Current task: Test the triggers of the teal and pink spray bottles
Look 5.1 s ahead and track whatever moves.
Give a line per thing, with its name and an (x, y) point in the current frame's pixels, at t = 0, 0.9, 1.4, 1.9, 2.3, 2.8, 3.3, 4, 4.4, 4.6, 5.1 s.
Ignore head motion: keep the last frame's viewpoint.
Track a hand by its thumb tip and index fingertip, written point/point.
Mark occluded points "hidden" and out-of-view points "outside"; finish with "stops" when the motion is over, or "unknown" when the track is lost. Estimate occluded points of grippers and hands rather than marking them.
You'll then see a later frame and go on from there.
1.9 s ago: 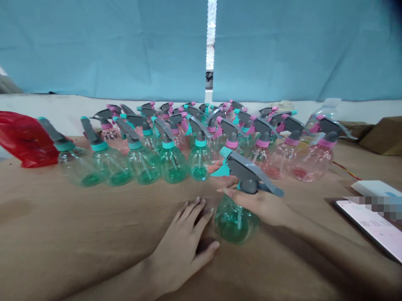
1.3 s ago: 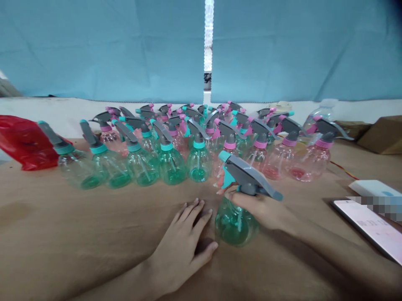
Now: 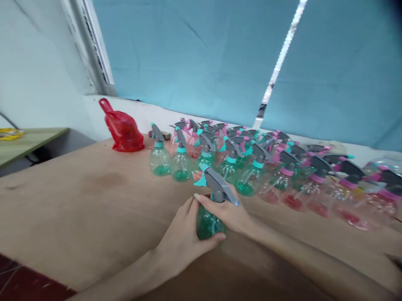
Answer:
teal spray bottle with grey head: (212, 208) (127, 158) (135, 154) (138, 147) stops
teal spray bottle with grey head: (160, 154) (160, 154) (157, 159) (154, 166) (179, 195) (268, 229) (292, 224) (301, 223) stops
left hand: (222, 232)/(213, 200) (135, 166)/(127, 155) (141, 161)/(132, 150) (131, 166)/(121, 153) (182, 222)/(173, 187) (293, 279)/(266, 220) (305, 280)/(281, 209) (282, 265)/(268, 222) (282, 260)/(270, 223) (280, 256)/(268, 222) (279, 253)/(269, 223)
right hand: (200, 195)/(198, 178) (150, 139)/(162, 131) unknown

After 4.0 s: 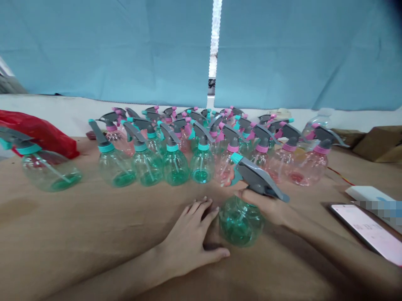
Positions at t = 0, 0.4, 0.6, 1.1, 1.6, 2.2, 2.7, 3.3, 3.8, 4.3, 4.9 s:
left hand: (228, 258)/(219, 211) (228, 252)/(221, 212) (227, 248)/(219, 212) (226, 245)/(220, 212) stops

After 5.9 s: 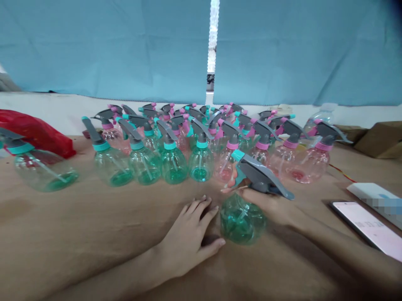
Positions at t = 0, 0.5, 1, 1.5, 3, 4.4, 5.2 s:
right hand: (240, 193)/(234, 186) (234, 187)/(225, 174) (233, 188)/(220, 165) (231, 186)/(221, 166) (238, 190)/(229, 180) (232, 188)/(219, 166) (233, 188)/(220, 167)

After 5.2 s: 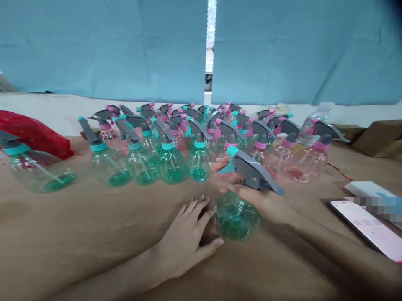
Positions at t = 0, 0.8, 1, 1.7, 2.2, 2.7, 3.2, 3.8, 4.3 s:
teal spray bottle with grey head: (239, 201) (240, 200) (239, 199) (163, 212) (45, 241) (30, 211) (53, 184) (65, 172) (68, 164)
teal spray bottle with grey head: (106, 158) (106, 158) (106, 158) (106, 158) (106, 158) (106, 158) (107, 167) (106, 168) (95, 181)
left hand: (221, 243)/(216, 211) (220, 239)/(216, 209) (217, 237)/(217, 208) (179, 246)/(167, 198) (89, 256)/(77, 217) (47, 228)/(32, 206) (67, 198)/(47, 185) (78, 183)/(60, 172) (64, 192)/(50, 181)
right hand: (231, 188)/(217, 167) (235, 188)/(219, 168) (230, 184)/(218, 167) (146, 195)/(147, 157) outside/(13, 180) outside/(22, 152) (81, 148)/(102, 146) (84, 148)/(104, 150) (63, 163)/(89, 166)

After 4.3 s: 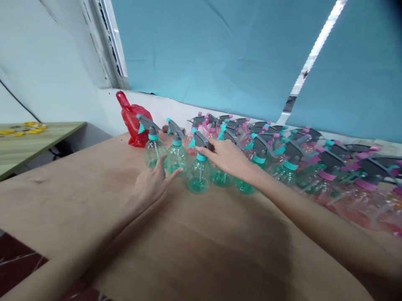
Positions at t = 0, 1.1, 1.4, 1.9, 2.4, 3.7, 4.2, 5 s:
teal spray bottle with grey head: (200, 166) (314, 253) (349, 257) (372, 252) (363, 244) (371, 245) stops
left hand: (181, 169)/(167, 157) outside/(315, 237) outside/(334, 230) (325, 282)/(307, 226) (316, 270)/(303, 232) (314, 268)/(303, 231) (315, 269)/(303, 233) (317, 271)/(303, 233)
right hand: (200, 149)/(206, 154) (338, 243)/(321, 209) (382, 248)/(363, 217) (385, 236)/(372, 234) (370, 227)/(365, 226) (377, 229)/(357, 201) (376, 229)/(356, 198) (379, 235)/(369, 224)

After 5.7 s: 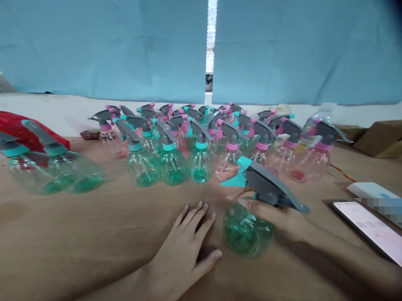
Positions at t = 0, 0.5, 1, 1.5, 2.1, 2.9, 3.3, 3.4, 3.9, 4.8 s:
right hand: (241, 202)/(225, 175) (243, 203)/(222, 173) (241, 203)/(222, 176) (242, 202)/(221, 175) (242, 203)/(222, 175) (246, 204)/(235, 202) unknown

